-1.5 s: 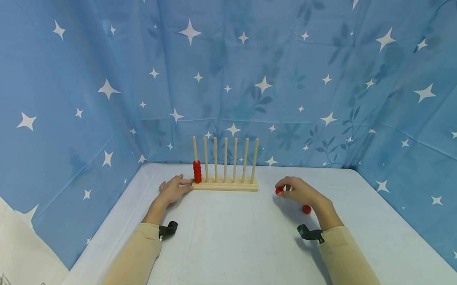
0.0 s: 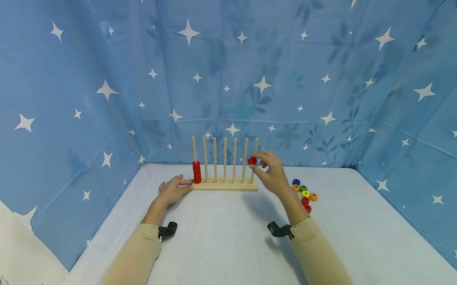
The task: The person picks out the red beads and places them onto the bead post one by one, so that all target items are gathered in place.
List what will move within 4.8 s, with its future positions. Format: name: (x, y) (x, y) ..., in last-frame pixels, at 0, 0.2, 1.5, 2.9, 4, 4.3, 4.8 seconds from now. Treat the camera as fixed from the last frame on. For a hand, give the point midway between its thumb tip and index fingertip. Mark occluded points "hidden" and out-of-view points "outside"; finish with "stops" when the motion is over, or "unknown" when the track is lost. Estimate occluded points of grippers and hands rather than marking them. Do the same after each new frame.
red bead: (252, 161) (247, 158) (219, 146) (198, 140) (197, 137) stops
right hand: (253, 162) (248, 159) (220, 146) (199, 139) (198, 137) stops

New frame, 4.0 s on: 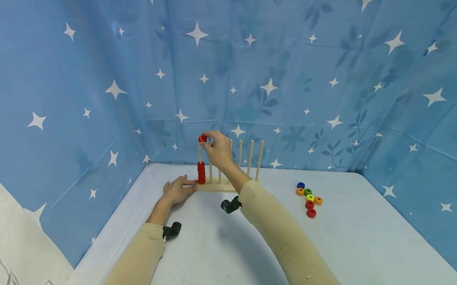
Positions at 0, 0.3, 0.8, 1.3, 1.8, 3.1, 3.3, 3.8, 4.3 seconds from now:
red bead: (203, 139) (202, 138) (200, 137) (200, 137) (199, 136) (201, 159) stops

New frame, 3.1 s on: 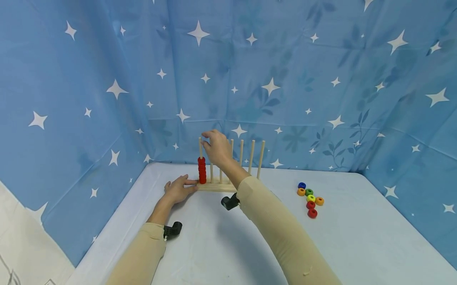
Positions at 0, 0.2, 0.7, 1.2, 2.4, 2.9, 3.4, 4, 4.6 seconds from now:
right hand: (203, 138) (204, 137) (202, 135) (206, 138) (227, 158) (236, 157) (247, 154) (256, 154) (269, 153)

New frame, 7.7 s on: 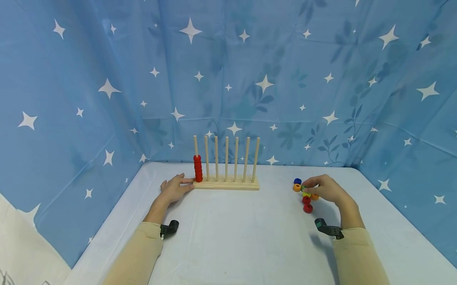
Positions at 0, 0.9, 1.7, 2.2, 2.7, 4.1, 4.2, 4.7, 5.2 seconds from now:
red bead: (308, 208) (305, 209) (292, 206) (289, 205) (288, 205) (279, 175) (277, 173) (272, 167) (264, 166)
right hand: (307, 190) (311, 210) (295, 207) (294, 209) (293, 209) (282, 176) (281, 174) (274, 169) (266, 167)

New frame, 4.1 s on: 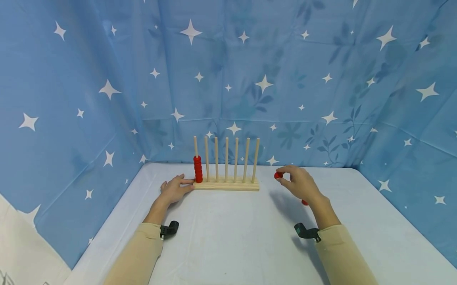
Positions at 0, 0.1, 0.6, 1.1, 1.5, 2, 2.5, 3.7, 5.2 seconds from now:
red bead: (278, 176) (277, 173) (272, 168) (264, 166) (256, 164) (239, 163) (225, 164) (208, 145) (196, 141)
right hand: (281, 176) (280, 174) (274, 169) (265, 167) (258, 165) (241, 163) (226, 165) (210, 145) (197, 140)

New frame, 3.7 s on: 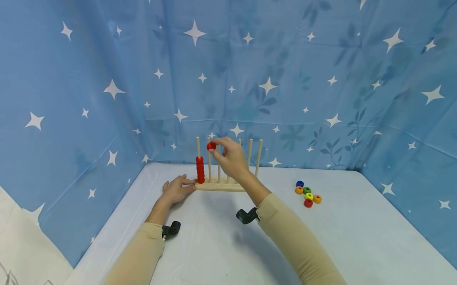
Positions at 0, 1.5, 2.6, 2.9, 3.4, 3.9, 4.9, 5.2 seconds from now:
red bead: (211, 146) (199, 141) (196, 138) (198, 136) (198, 136) (198, 136) (199, 155) (199, 155)
right hand: (212, 146) (200, 141) (197, 137) (199, 136) (199, 136) (199, 136) (203, 134) (202, 133)

